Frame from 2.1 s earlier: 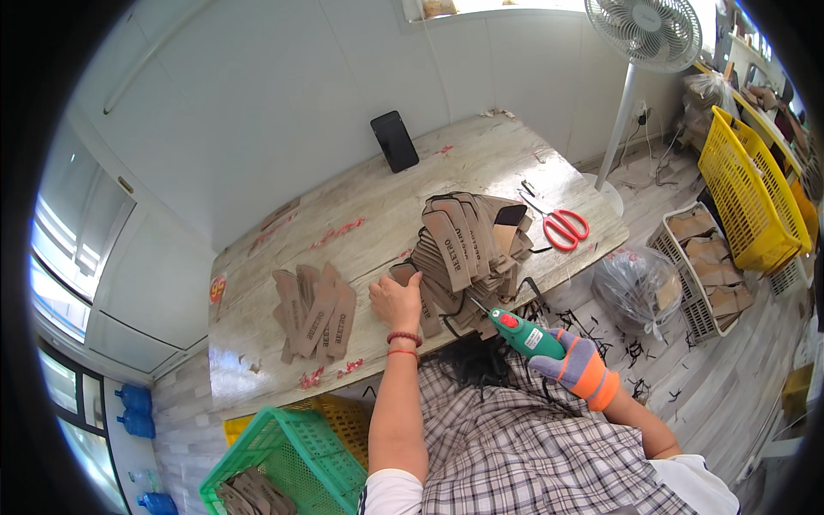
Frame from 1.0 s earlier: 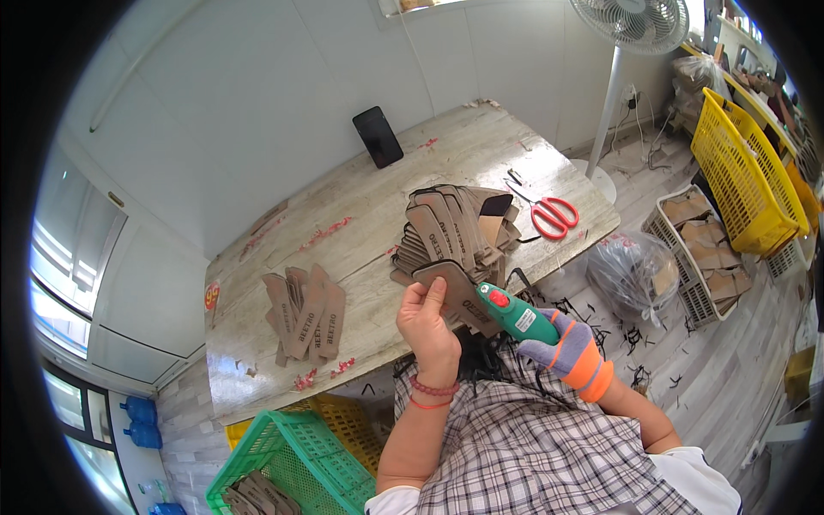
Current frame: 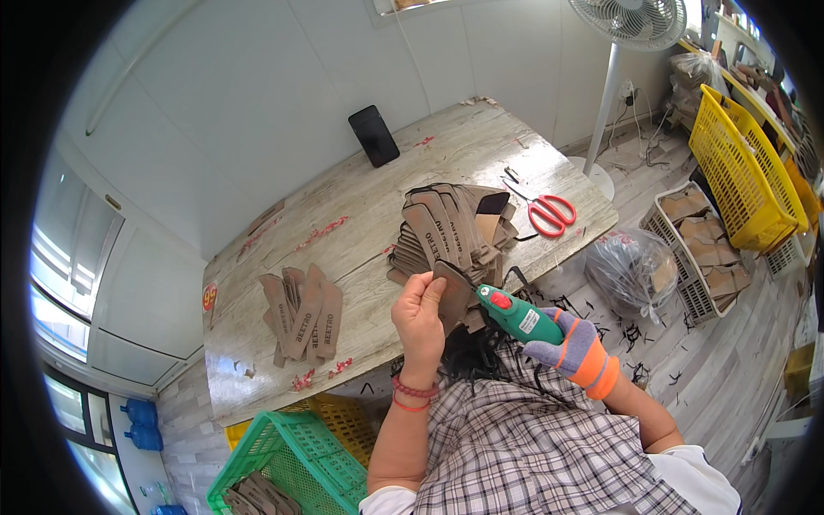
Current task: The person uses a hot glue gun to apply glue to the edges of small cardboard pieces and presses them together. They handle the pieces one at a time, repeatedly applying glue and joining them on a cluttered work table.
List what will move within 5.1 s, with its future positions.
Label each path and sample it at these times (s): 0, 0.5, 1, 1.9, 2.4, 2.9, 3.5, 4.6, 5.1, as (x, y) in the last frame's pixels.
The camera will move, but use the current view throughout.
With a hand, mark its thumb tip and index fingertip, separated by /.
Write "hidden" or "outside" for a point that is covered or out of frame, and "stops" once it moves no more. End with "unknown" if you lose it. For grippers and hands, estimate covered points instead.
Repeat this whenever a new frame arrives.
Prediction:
green electric cutting tool: (519, 317) (519, 312) (523, 318) (521, 323) (527, 317) (519, 296) (524, 300) stops
brown printed flat piece: (455, 295) (466, 308) (449, 309) (366, 297) (331, 324) stops
brown printed flat piece: (427, 236) (427, 236) (427, 236) (427, 236) (431, 245) (434, 254) (470, 282) (468, 283) (466, 291)
left hand: (438, 279)/(443, 278) (459, 295)/(460, 293) (452, 292)/(446, 291) (371, 284)/(369, 290) (424, 226)/(398, 225) (413, 232)/(411, 230) (441, 257)/(441, 258) (454, 270)/(459, 270) (459, 282)/(457, 277)
right hand: (523, 351)/(530, 319) (525, 348)/(531, 316) (530, 350)/(536, 318) (526, 354)/(531, 327) (531, 348)/(537, 324) (520, 328)/(531, 302) (524, 333)/(533, 307) (529, 336)/(534, 308) (532, 336)/(536, 307)

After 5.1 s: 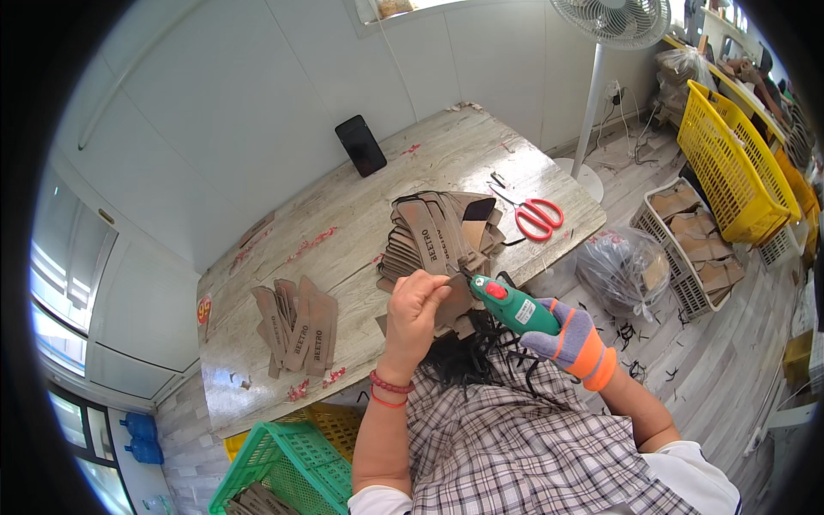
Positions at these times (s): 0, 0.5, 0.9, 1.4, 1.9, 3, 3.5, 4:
brown printed flat piece: (452, 299) (435, 300) (327, 290) (305, 321) stops
brown printed flat piece: (425, 237) (425, 237) (425, 237) (428, 240) (424, 236) (474, 290) stops
left hand: (446, 290)/(444, 284) (439, 289)/(434, 286) (327, 281)/(328, 278) (425, 219)/(397, 220) (404, 216)/(400, 218) (446, 266)/(445, 267) (447, 266)/(445, 263) (456, 275)/(456, 269)

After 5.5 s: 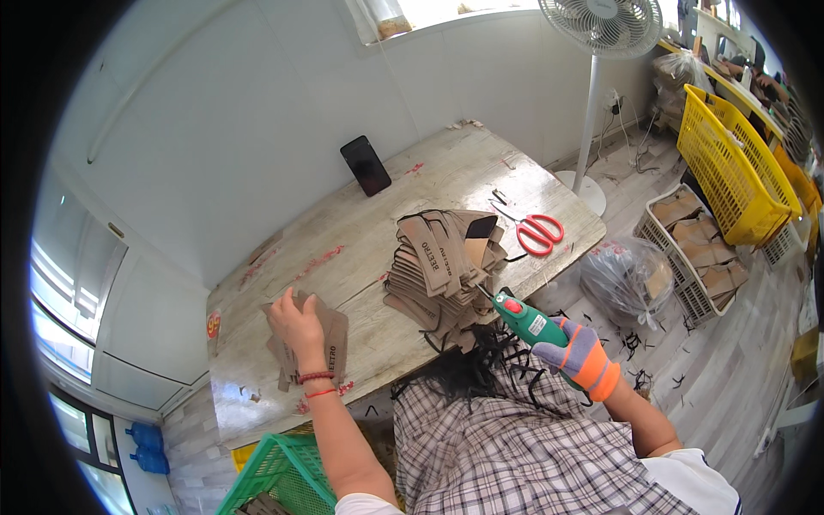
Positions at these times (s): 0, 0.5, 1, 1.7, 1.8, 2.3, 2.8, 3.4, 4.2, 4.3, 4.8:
green electric cutting tool: (529, 322) (530, 321) (517, 307) (519, 311) (518, 310) (519, 316) (519, 311) (522, 317) (517, 320) (520, 321) (523, 324)
brown printed flat piece: (327, 335) (337, 350) stops
brown printed flat piece: (426, 252) (428, 254) (447, 281) (471, 307) (472, 310) (457, 294) (467, 301) (449, 305) (415, 309) (344, 307) (312, 338)
left hand: (319, 296)/(302, 289) (424, 231)/(395, 219) (418, 254)/(416, 255) (447, 282)/(446, 284) (450, 284)/(450, 286) (440, 280)/(441, 275) (457, 292)/(457, 286) (450, 289)/(447, 286) (409, 301)/(404, 299) (351, 300)/(346, 295) (428, 237)/(401, 233)
right hand: (533, 350)/(538, 332) (532, 345)/(537, 330) (518, 338)/(526, 314) (519, 342)/(526, 320) (520, 340)/(527, 318) (521, 347)/(528, 322) (523, 343)/(527, 320) (526, 349)/(530, 322) (521, 351)/(526, 323) (524, 352)/(529, 325) (526, 350)/(531, 329)

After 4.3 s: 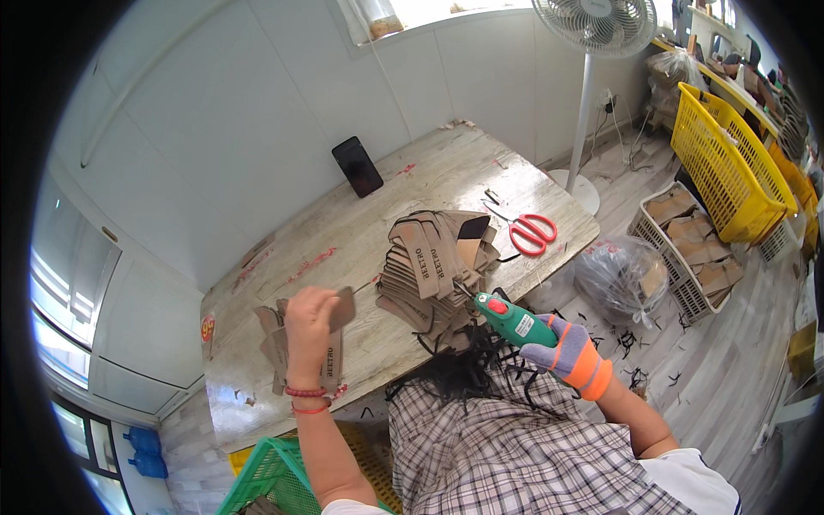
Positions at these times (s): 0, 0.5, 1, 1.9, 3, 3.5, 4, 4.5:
brown printed flat piece: (337, 309) (306, 340) (306, 340) (306, 340) (306, 340) (306, 340) (306, 340) hidden
brown printed flat piece: (421, 256) (424, 260) (427, 273) (463, 310) (456, 306) (442, 306) (428, 306) (299, 336)
left hand: (344, 301)/(340, 297) (422, 237)/(396, 233) (408, 251)/(407, 248) (447, 285)/(448, 287) (450, 297)/(450, 291) (440, 292)/(439, 287) (436, 296)/(430, 295) (320, 291)/(307, 287)
right hand: (519, 353)/(524, 326) (521, 352)/(526, 330) (511, 339)/(521, 316) (514, 339)/(521, 316) (520, 345)/(526, 317) (523, 350)/(527, 322) stops

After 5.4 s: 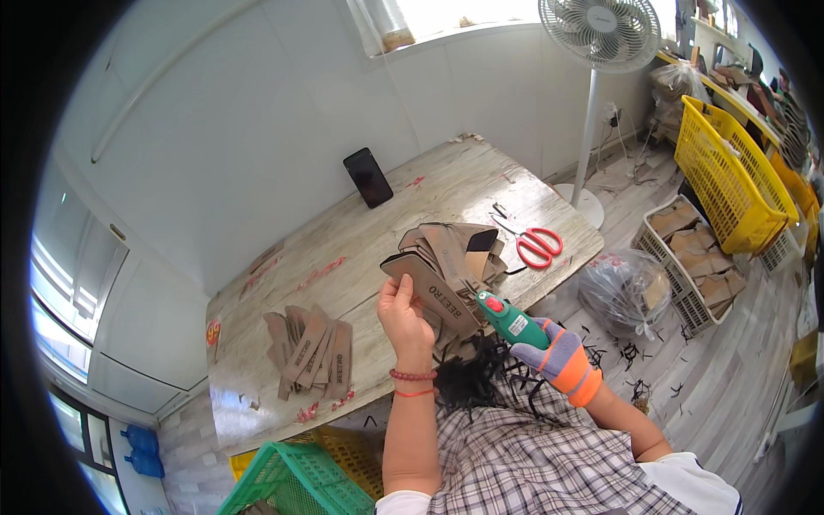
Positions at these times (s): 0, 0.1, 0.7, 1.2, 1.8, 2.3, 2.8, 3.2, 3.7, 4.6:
green electric cutting tool: (512, 322) (508, 325) (513, 327) (513, 330) (514, 327) (517, 330) (511, 333) (515, 336) (521, 337) (517, 323)
brown printed flat piece: (434, 295) (441, 303) (470, 322) (454, 315) (463, 321) (452, 323) (438, 323) (329, 325) (317, 350) (317, 350)
brown printed flat piece: (445, 252) (445, 252) (445, 252) (445, 252) (445, 252) (445, 252) (445, 252) (445, 252) (447, 256) (462, 303)
left hand: (408, 275)/(406, 274) (412, 284)/(411, 284) (445, 298)/(448, 301) (437, 300)/(444, 294) (453, 309)/(455, 304) (447, 310)/(447, 304) (438, 310)/(439, 310) (335, 316)/(330, 308) (437, 242)/(409, 233) (427, 277)/(426, 281)

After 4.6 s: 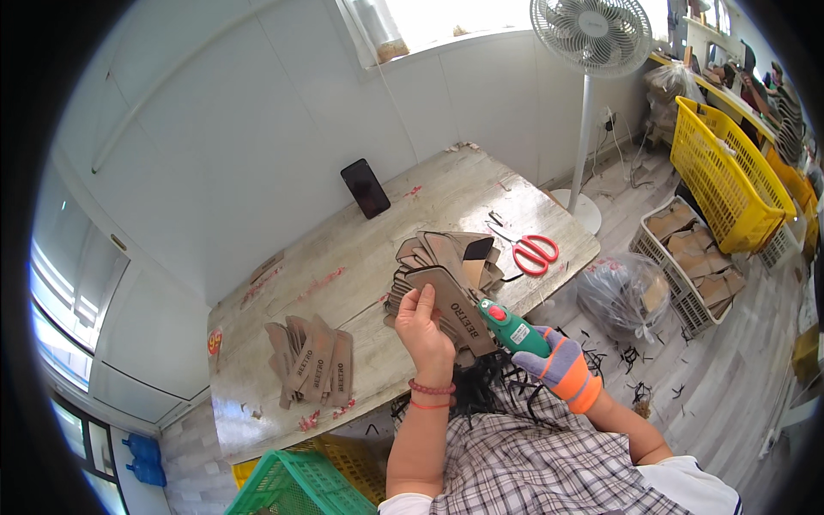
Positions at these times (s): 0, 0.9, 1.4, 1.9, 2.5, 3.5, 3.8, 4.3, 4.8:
green electric cutting tool: (514, 330) (518, 334) (512, 336) (516, 333) (503, 341) (531, 331) (532, 320) (521, 331) (525, 329)
brown printed flat piece: (457, 312) (463, 334) (456, 321) (458, 330) (439, 336) (315, 357) stops
brown printed flat piece: (445, 255) (445, 255) (445, 255) (445, 255) (445, 255) (451, 264) (456, 282) (469, 314) (473, 326)
left hand: (424, 286)/(423, 290) (449, 308)/(451, 306) (445, 311)/(447, 307) (451, 317)/(451, 311) (432, 320)/(433, 317) (446, 252)/(433, 234) (442, 259)/(440, 257) (445, 291)/(439, 294) (457, 302)/(456, 299)
right hand: (513, 359)/(523, 336) (519, 363)/(527, 340) (515, 366)/(522, 341) (519, 364)/(525, 340) (512, 370)/(517, 343) (533, 354)/(537, 341) (532, 346)/(539, 328) (520, 360)/(527, 337) (526, 358)/(531, 338)

